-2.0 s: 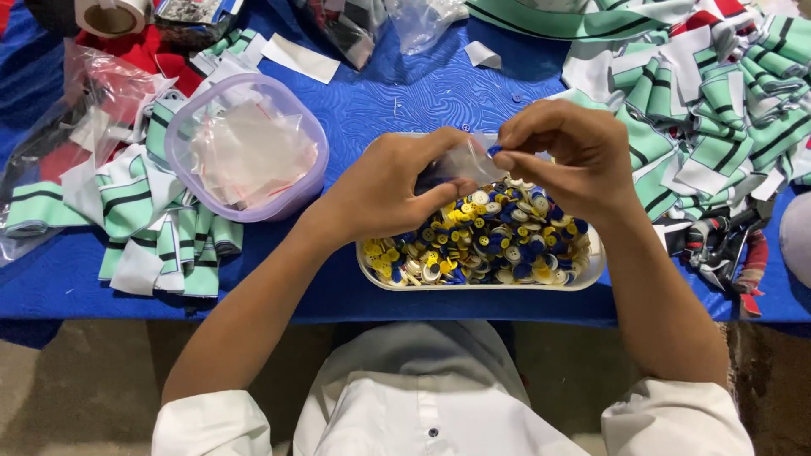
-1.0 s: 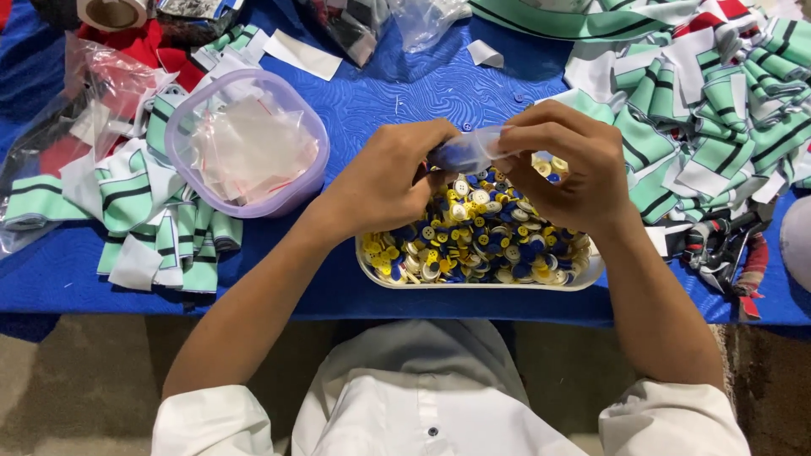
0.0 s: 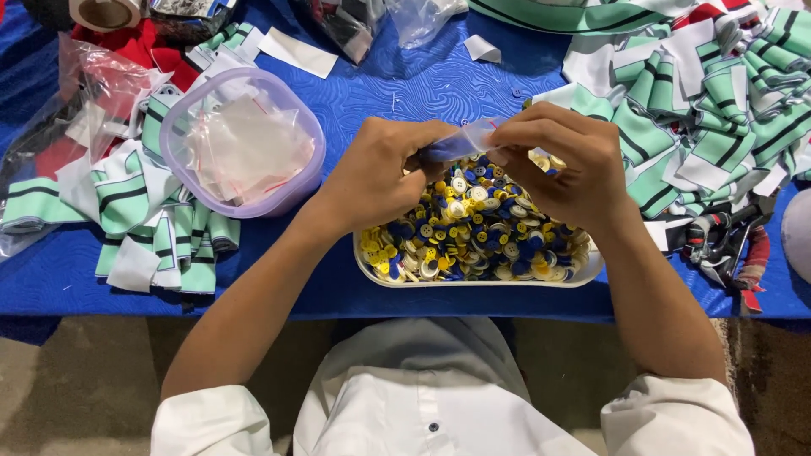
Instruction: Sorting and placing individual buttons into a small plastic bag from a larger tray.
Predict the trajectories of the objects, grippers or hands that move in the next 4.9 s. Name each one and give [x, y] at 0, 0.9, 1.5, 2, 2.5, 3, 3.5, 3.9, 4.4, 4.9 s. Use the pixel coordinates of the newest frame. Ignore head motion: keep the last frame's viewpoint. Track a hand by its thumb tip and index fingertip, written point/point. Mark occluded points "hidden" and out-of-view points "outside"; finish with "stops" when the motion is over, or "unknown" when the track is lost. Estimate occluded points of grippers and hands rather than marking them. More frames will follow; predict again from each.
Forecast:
small clear zip bag: [459, 143] [449, 126] [444, 141] [444, 146] [447, 154] [445, 156] [455, 178] [455, 140] [464, 144] [461, 138]
left hand: [426, 166]/[468, 145] [462, 152]/[466, 128] [479, 179]/[452, 133] [476, 179]/[463, 143] [479, 188]/[460, 162] [477, 183]/[467, 162] [476, 213]/[477, 161] [453, 187]/[464, 121] [468, 191]/[473, 112] [470, 186]/[460, 146]
right hand: [492, 150]/[488, 141] [465, 236]/[446, 175] [481, 177]/[468, 177] [480, 174]/[465, 167] [479, 182]/[481, 180] [501, 179]/[494, 180] [494, 173]/[484, 147] [477, 178]/[463, 172] [471, 215]/[444, 178] [481, 185]/[465, 168]

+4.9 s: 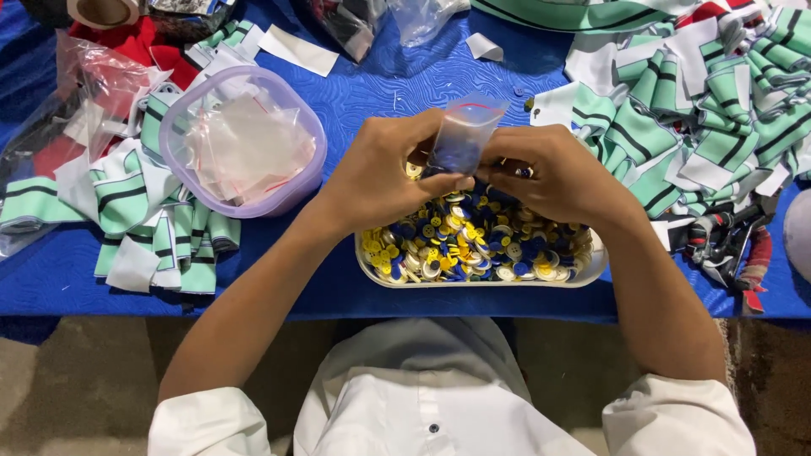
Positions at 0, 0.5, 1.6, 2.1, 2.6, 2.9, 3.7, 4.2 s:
left hand: [473, 186]/[462, 145] [462, 171]/[473, 130] [467, 163]/[469, 114] [475, 175]/[471, 133] [474, 170]/[466, 140] [475, 172]/[471, 139] stops
right hand: [483, 184]/[467, 167] [490, 160]/[470, 151] [474, 179]/[469, 166] [488, 170]/[474, 160] [514, 137]/[491, 135] [506, 137]/[495, 124] [523, 138]/[504, 133] [479, 212]/[455, 181]

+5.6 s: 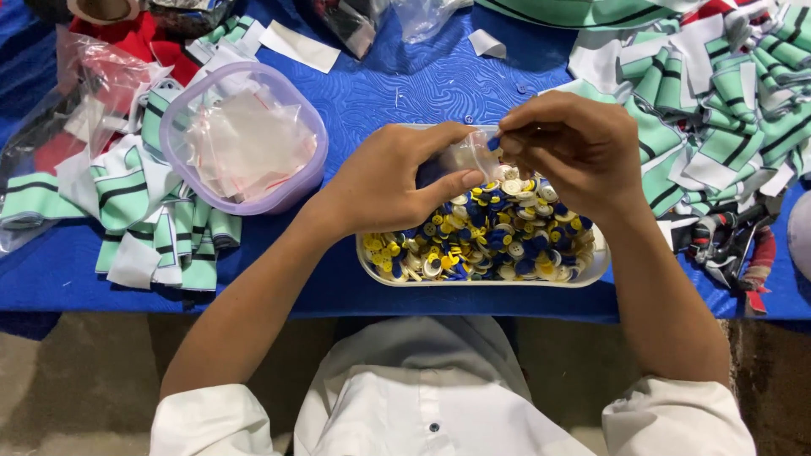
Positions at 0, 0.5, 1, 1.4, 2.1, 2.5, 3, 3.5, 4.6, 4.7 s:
small clear zip bag: [461, 158] [456, 137] [464, 130] [461, 126] [469, 151] [456, 146] [457, 150] [463, 142] [461, 129] [462, 130]
blue button: hidden hidden hidden [490, 144] [502, 130] hidden hidden hidden hidden hidden
left hand: [480, 177]/[478, 151] [459, 178]/[483, 107] [475, 174]/[470, 125] [467, 166]/[473, 113] [471, 176]/[479, 138] [472, 166]/[477, 135] [476, 179]/[478, 138] [469, 179]/[480, 134] [466, 168]/[456, 146] [464, 168]/[456, 145]
right hand: [509, 143]/[506, 125] [488, 155]/[479, 139] [494, 149]/[487, 135] [498, 150]/[491, 137] [514, 134]/[516, 123] [497, 159]/[491, 133] [495, 153]/[491, 143] [502, 146]/[501, 134] unknown

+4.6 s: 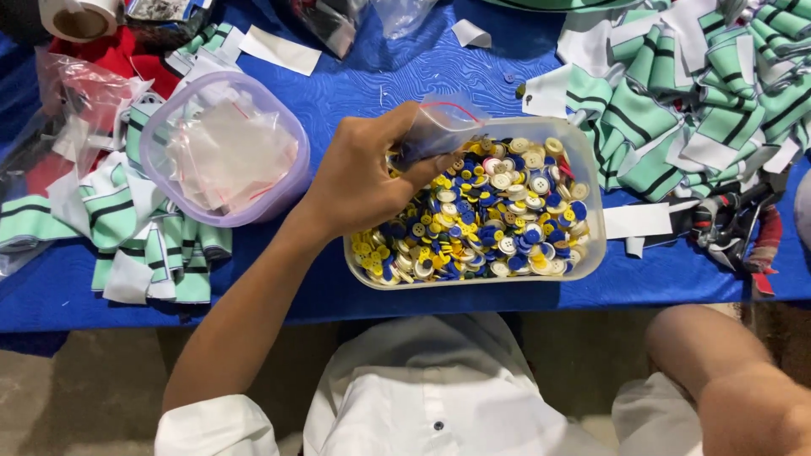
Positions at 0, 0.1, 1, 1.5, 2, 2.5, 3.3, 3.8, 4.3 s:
left hand: [448, 169]/[437, 147] [446, 168]/[437, 145] [455, 155]/[446, 129] [449, 151]/[445, 131] [454, 150]/[451, 109] [452, 154]/[453, 111] [457, 165]/[458, 132] [461, 173]/[459, 133] [455, 171]/[446, 130]

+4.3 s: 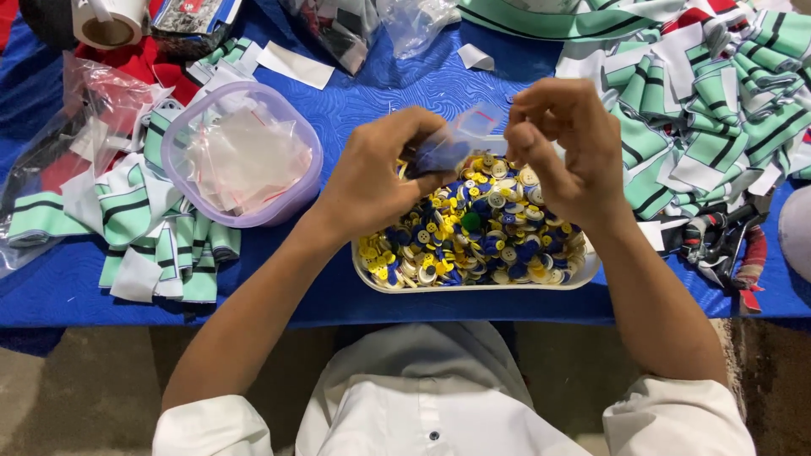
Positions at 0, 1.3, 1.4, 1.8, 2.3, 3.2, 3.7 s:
left hand: [459, 181]/[452, 143] [463, 174]/[441, 160] [461, 170]/[444, 160] [455, 157]/[451, 141] [451, 156]/[446, 143] [450, 158]/[448, 137] [459, 167]/[453, 136]
right hand: [515, 128]/[518, 110] [471, 175]/[463, 173] [477, 165]/[460, 163] [480, 168]/[459, 155] [467, 184]/[463, 163] [481, 179]/[467, 172] [493, 155]/[484, 152]

